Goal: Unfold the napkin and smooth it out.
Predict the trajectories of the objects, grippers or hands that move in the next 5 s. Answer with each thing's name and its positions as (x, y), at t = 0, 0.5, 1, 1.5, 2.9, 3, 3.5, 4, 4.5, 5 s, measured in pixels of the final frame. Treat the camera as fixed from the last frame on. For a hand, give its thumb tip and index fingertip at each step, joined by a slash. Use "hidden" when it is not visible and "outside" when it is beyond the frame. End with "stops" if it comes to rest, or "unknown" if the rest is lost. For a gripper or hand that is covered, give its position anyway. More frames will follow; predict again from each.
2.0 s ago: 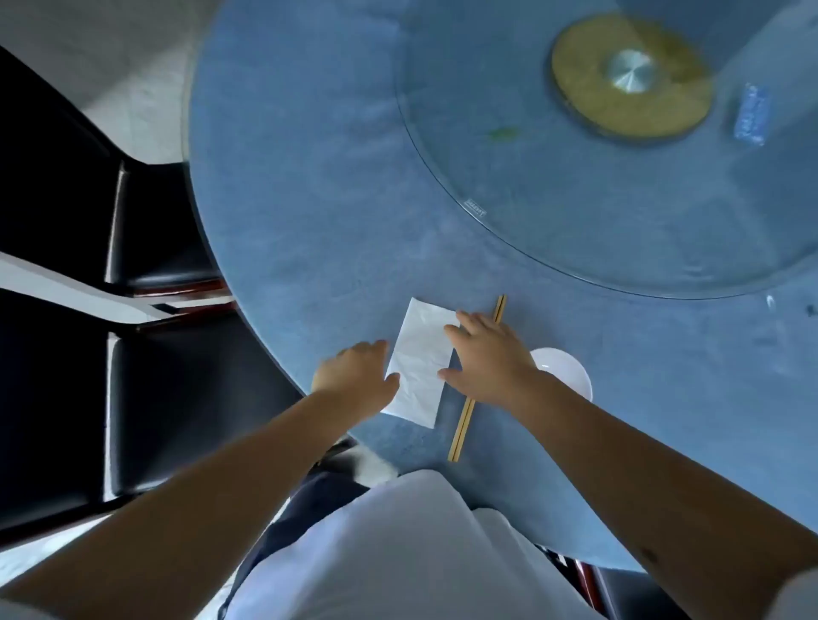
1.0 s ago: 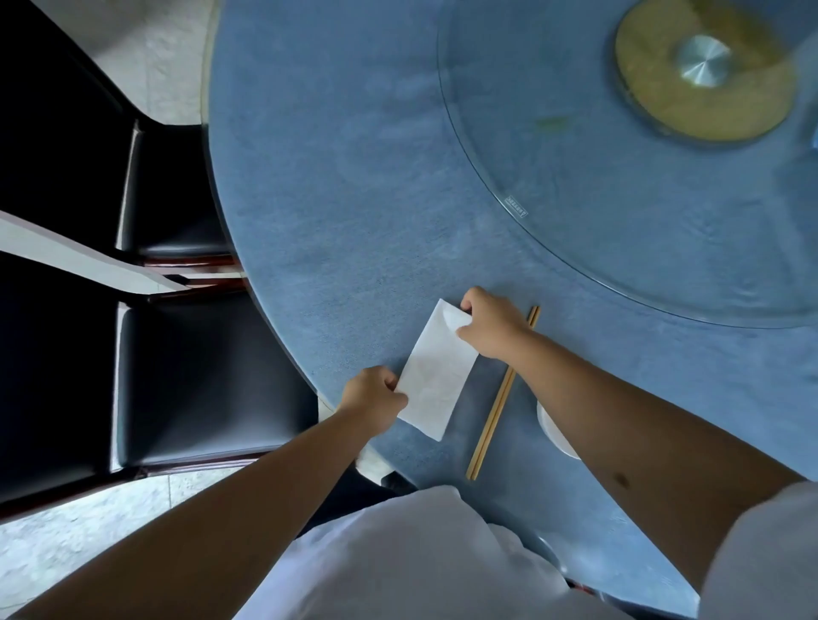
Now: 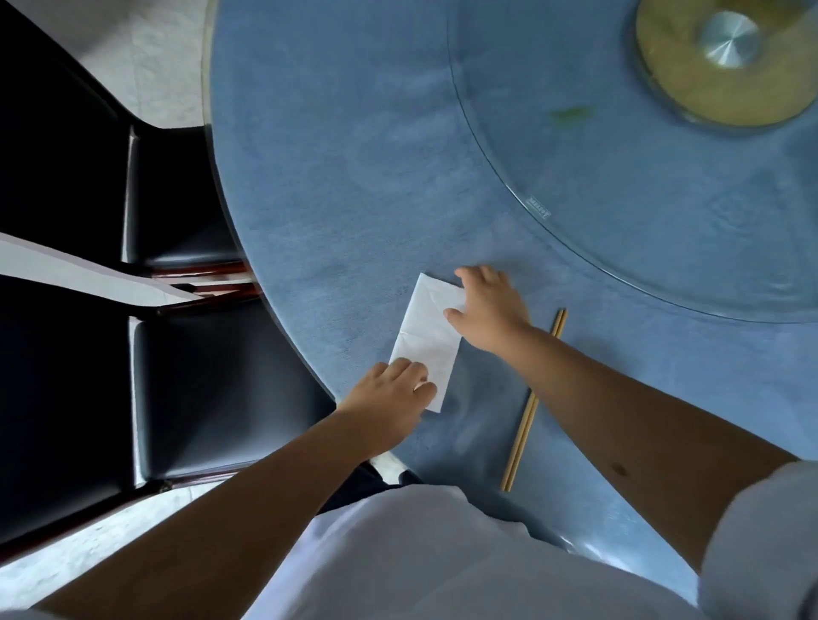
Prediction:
white paper napkin: (427, 340) (430, 341) (431, 340) (427, 342) (395, 335) stops
left hand: (410, 412)/(417, 394) (401, 404)/(411, 399) (419, 386)/(421, 388) (357, 346)/(362, 348) (328, 363)/(327, 367) (362, 377)/(359, 342) (345, 378)/(338, 321) (311, 351)/(319, 346) (318, 362)/(319, 371) (402, 390)/(400, 385)
right hand: (448, 310)/(460, 275) (470, 324)/(478, 293) (478, 348)/(481, 322) (442, 401)/(441, 371) (414, 401)/(422, 347) (408, 403)/(418, 349) (407, 399)/(418, 349) (412, 397)/(418, 350) (413, 399)/(419, 351) (430, 373)/(443, 345)

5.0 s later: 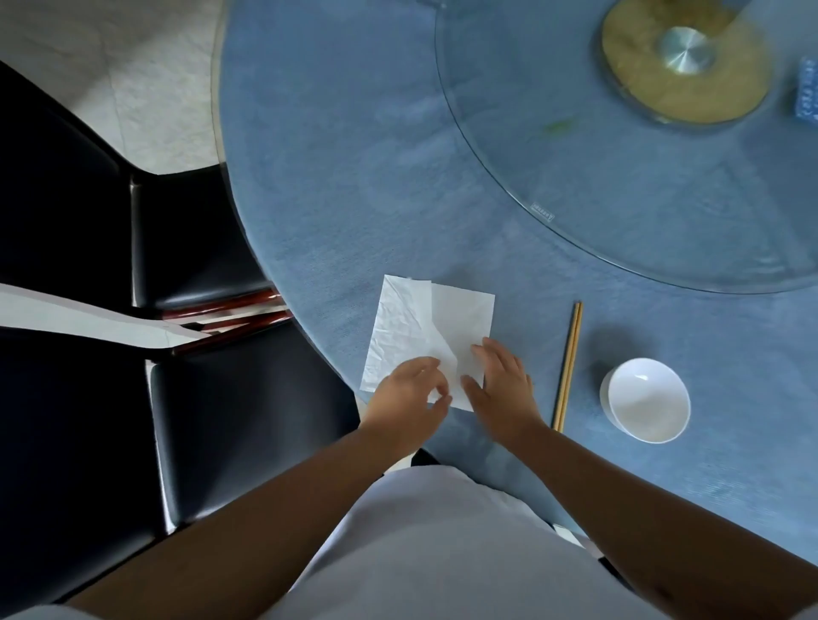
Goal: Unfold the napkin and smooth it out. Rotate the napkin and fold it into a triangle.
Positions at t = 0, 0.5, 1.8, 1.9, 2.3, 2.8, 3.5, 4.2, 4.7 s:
left hand: (446, 393)/(442, 390) (425, 376)/(425, 344) (409, 359)/(400, 304) (407, 360)/(396, 304) (389, 396)/(376, 334) (386, 430)/(396, 384) (374, 370)/(368, 384) (377, 357)/(368, 359) (375, 326)/(367, 335)
right hand: (466, 375)/(473, 348) (476, 364)/(503, 331) (452, 367)/(470, 323) (459, 370)/(477, 324) (459, 388)/(484, 338) (472, 419)/(473, 373) (464, 310)/(472, 284) (460, 302)/(474, 305) (481, 303)/(502, 305)

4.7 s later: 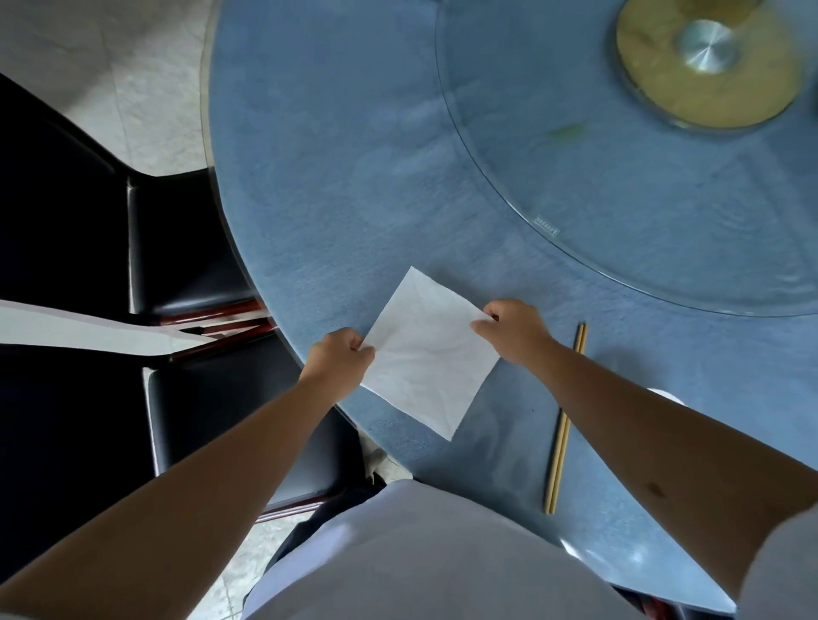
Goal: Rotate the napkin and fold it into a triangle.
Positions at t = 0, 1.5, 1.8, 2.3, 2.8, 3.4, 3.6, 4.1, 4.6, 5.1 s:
white paper napkin: (429, 352) (423, 339) (424, 338) (426, 325) (418, 347) stops
left hand: (366, 348)/(358, 358) (403, 420)/(404, 387) (394, 404)/(406, 383) (387, 368)/(400, 359) (387, 389)/(391, 385) (378, 373)/(368, 376) (375, 362)/(373, 358) (368, 345)/(368, 351) (366, 346)/(364, 355) (349, 346)/(349, 336)
right hand: (479, 324)/(501, 329) (465, 396)/(453, 396) (454, 387)/(448, 388) (458, 396)/(457, 360) (460, 392)/(455, 389) (453, 365)/(457, 367) (458, 349)/(469, 359) (462, 336)/(463, 350) (461, 337)/(466, 350) (467, 336)/(479, 330)

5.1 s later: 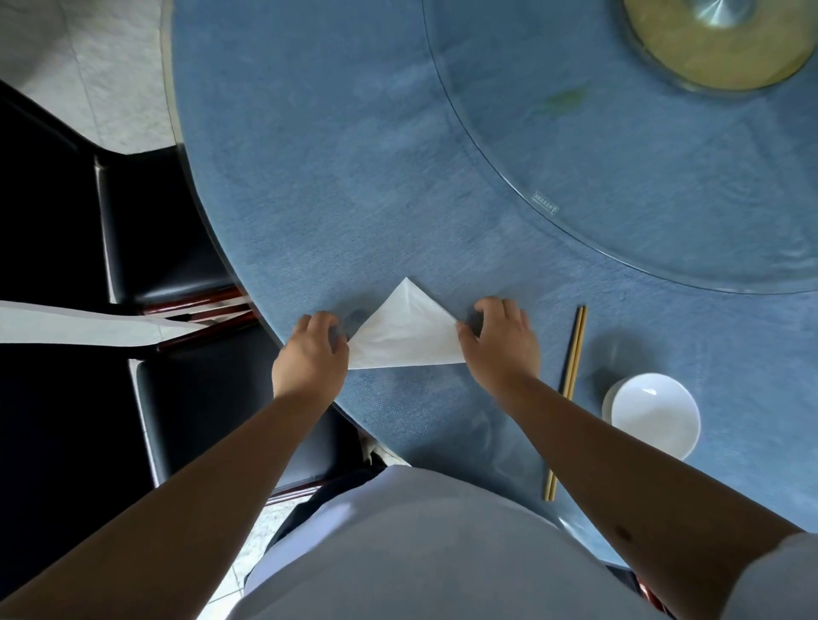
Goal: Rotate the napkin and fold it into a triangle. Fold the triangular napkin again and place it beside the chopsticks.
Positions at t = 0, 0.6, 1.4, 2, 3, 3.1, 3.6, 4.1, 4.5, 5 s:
white paper napkin: (406, 332) (409, 332) (410, 333) (410, 334) (406, 337) (407, 338) (409, 335) (403, 333) (410, 328) (436, 328)
left hand: (340, 337)/(339, 326) (396, 397)/(379, 337) (421, 391)/(396, 331) (367, 406)/(334, 352) (383, 373)/(389, 369) (379, 371)/(383, 367) (350, 361)/(356, 365) (354, 353)/(354, 357) (386, 349)/(390, 343) (443, 349)/(443, 341)
right hand: (463, 324)/(475, 316) (435, 391)/(446, 338) (420, 395)/(431, 341) (470, 396)/(484, 342) (407, 291)/(402, 275) (406, 290)/(406, 283) (409, 288)/(404, 276) (424, 364)/(426, 322) (423, 385)/(427, 334) (420, 375)/(447, 329)

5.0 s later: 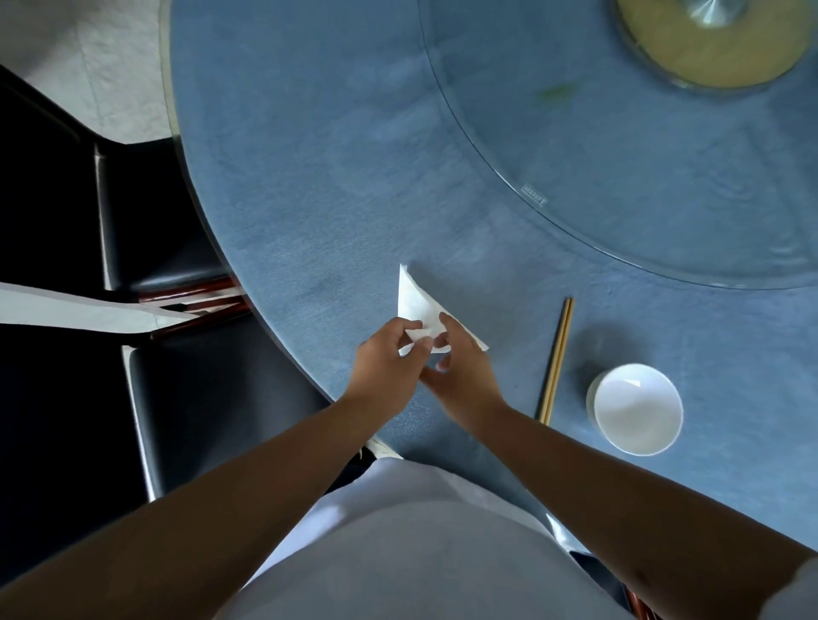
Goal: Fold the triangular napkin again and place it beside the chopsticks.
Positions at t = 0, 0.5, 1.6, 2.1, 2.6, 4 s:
left hand: (426, 334)/(427, 327) (413, 351)/(414, 336) (400, 404)/(403, 347) (402, 404)/(402, 348) (422, 354)/(410, 304) (411, 353)/(410, 282)
right hand: (404, 361)/(433, 317) (462, 334)/(454, 344) (483, 342)/(481, 340) (482, 342)/(490, 348) (439, 386)/(437, 348) (470, 404)/(479, 356)

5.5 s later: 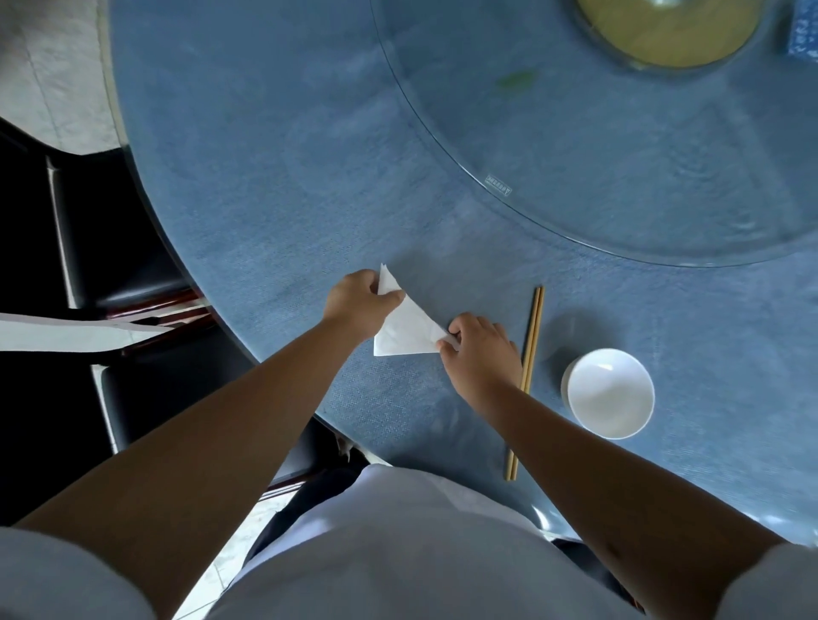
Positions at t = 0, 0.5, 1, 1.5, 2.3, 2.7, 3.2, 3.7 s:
white paper napkin: (406, 326) (402, 322) (382, 333) (363, 349) (463, 383) (483, 386) (479, 380) (479, 380)
left hand: (400, 289)/(387, 297) (405, 299)/(407, 296) (387, 285)/(387, 282) (370, 275)/(368, 290) (492, 321)/(482, 330) (510, 333)/(504, 339) (507, 328)/(490, 334) (509, 329)/(494, 327)
right hand: (444, 338)/(453, 334) (407, 340)/(406, 309) (400, 352)/(396, 362) (395, 396)/(382, 422) (492, 449)/(476, 459) (495, 447)/(483, 452) (489, 440)/(480, 451) (487, 439)/(479, 460)

